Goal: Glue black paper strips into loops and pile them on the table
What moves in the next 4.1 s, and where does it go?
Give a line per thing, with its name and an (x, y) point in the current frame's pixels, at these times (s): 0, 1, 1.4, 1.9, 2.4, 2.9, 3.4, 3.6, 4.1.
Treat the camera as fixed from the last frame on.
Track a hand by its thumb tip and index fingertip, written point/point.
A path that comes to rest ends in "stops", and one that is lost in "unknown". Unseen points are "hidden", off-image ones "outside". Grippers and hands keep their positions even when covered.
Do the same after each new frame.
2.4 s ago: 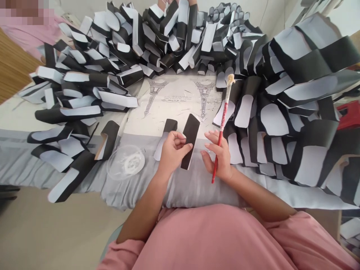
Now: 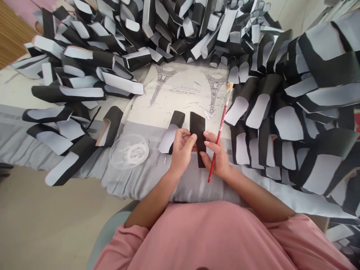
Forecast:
red glue brush: (219, 133) (214, 134) (216, 132) (224, 130) (217, 135) (214, 134) (212, 137) stops
black and white paper loop: (198, 138) (195, 137) (196, 135) (173, 106) (142, 112) stops
black and white paper loop with orange edge: (109, 126) (109, 126) (109, 126) (109, 126) (109, 126) (112, 122) (9, 75) (16, 82) (91, 94)
left hand: (199, 136)/(188, 136) (191, 137)/(185, 135) (192, 138)/(185, 134) (177, 129)/(179, 119) (143, 116)/(148, 109) (116, 138)/(108, 137) (27, 109)/(45, 110) (43, 117)/(63, 119) (79, 114)/(86, 119)

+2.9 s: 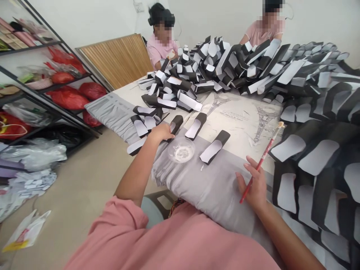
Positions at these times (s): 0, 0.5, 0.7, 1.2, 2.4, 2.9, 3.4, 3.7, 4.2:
red glue brush: (260, 163) (257, 165) (257, 165) (258, 166) (255, 166) (253, 167) (252, 168) (257, 168) (286, 171)
black and white paper loop with orange edge: (174, 126) (155, 93) (158, 97) (177, 107) (178, 125) stops
black and white paper loop: (189, 101) (189, 101) (189, 101) (189, 101) (189, 101) (193, 105) (192, 100) (205, 91) (243, 133)
left hand: (173, 138)/(169, 135) (156, 110)/(161, 112) (161, 116)/(167, 119) (170, 118)/(170, 121) (172, 104)/(171, 101) (193, 103)/(201, 100) (191, 106)/(196, 102) (203, 98)/(207, 88) (237, 131)/(241, 116)
right hand: (237, 173)/(243, 165) (235, 174)/(240, 167) (236, 175)/(240, 168) (237, 175)/(242, 168) (236, 174)/(238, 166) (237, 174)/(238, 164) (237, 175)/(239, 165) (239, 174)/(243, 166) (252, 177)/(263, 171)

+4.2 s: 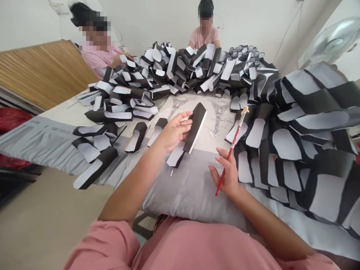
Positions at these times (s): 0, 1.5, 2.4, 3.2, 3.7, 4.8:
red glue brush: (231, 151) (204, 161) (223, 153) (208, 159) (203, 160) (202, 161)
black and white paper loop: (177, 154) (182, 146) (189, 151) (194, 146) (185, 146) (187, 147)
black and white paper loop: (195, 127) (200, 143) (203, 136) (208, 139) (203, 145) (198, 146)
left hand: (190, 127)/(192, 113) (177, 164)/(184, 157) (185, 159)/(183, 151) (187, 166)/(192, 154) (189, 165)/(192, 161) (190, 166)/(193, 167)
right hand: (211, 165)/(214, 156) (204, 165)/(199, 166) (213, 166)/(211, 168) (208, 162)/(203, 164) (204, 166)/(200, 168) (202, 167)/(200, 169)

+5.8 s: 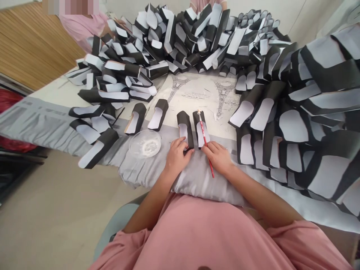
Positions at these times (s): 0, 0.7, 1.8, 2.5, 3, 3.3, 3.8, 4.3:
red glue brush: (206, 143) (208, 143) (207, 143) (222, 145) (246, 154) (237, 148) (230, 151) (228, 152)
black and white paper loop: (185, 130) (182, 129) (191, 128) (179, 125) (179, 122) (185, 113) (190, 113) (193, 112)
left hand: (191, 149)/(188, 150) (188, 145)/(185, 148) (194, 149)/(194, 149) (191, 136)/(185, 127) (192, 134)/(190, 132) (185, 129)/(185, 122) (189, 131)/(185, 120) (191, 131)/(189, 121)
right hand: (204, 150)/(203, 150) (203, 149)/(202, 148) (205, 150)/(199, 148) (221, 156)/(213, 142) (228, 139)/(232, 140) (227, 143)/(228, 140) (219, 145)/(220, 143) (217, 146)/(217, 144)

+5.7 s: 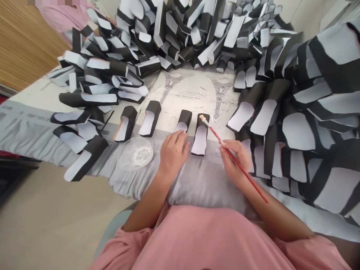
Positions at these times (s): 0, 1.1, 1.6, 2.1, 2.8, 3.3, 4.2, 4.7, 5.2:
red glue brush: (231, 155) (180, 102) (181, 104) (182, 99) (215, 143) (205, 153) stops
black and white paper loop: (182, 125) (173, 131) (173, 131) (173, 131) (173, 131) (178, 131) (184, 131) stops
left hand: (187, 143)/(190, 137) (195, 156)/(200, 157) (193, 156)/(199, 156) (194, 156)/(199, 156) (193, 154)/(198, 154) (172, 153)/(176, 146) (184, 153)/(187, 153) (183, 153)/(187, 153) (186, 142)/(185, 142)
right hand: (223, 149)/(221, 147) (177, 118)/(184, 120) (177, 119)/(183, 120) (176, 117)/(182, 119) (189, 129)/(189, 128) (200, 156)/(194, 157) (202, 154)/(193, 157) stops

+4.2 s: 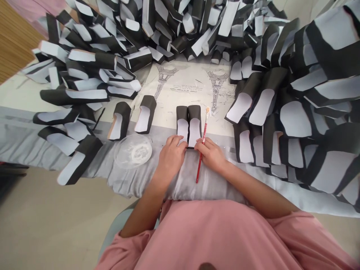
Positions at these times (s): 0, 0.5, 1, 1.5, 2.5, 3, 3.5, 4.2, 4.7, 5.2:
red glue brush: (202, 146) (202, 145) (202, 146) (201, 145) (208, 141) (203, 142) (197, 142) (195, 144) stops
black and white paper loop: (182, 125) (182, 125) (183, 124) (182, 123) (189, 117) (208, 134) (206, 135) (201, 136) stops
black and white paper loop: (195, 126) (195, 126) (196, 126) (195, 125) (199, 127) (211, 146) (209, 148) (205, 148) stops
left hand: (184, 147)/(187, 148) (183, 148)/(186, 147) (185, 136)/(184, 136) (193, 133)/(187, 136) (185, 133)/(186, 135) (194, 144)/(193, 147) (188, 146)/(189, 148) (164, 138)/(170, 126) stops
right hand: (202, 148)/(193, 151) (202, 148)/(194, 151) (203, 148)/(194, 151) (202, 148)/(195, 151) (203, 144)/(198, 147) (203, 142)/(198, 146) (197, 143)/(194, 145) stops

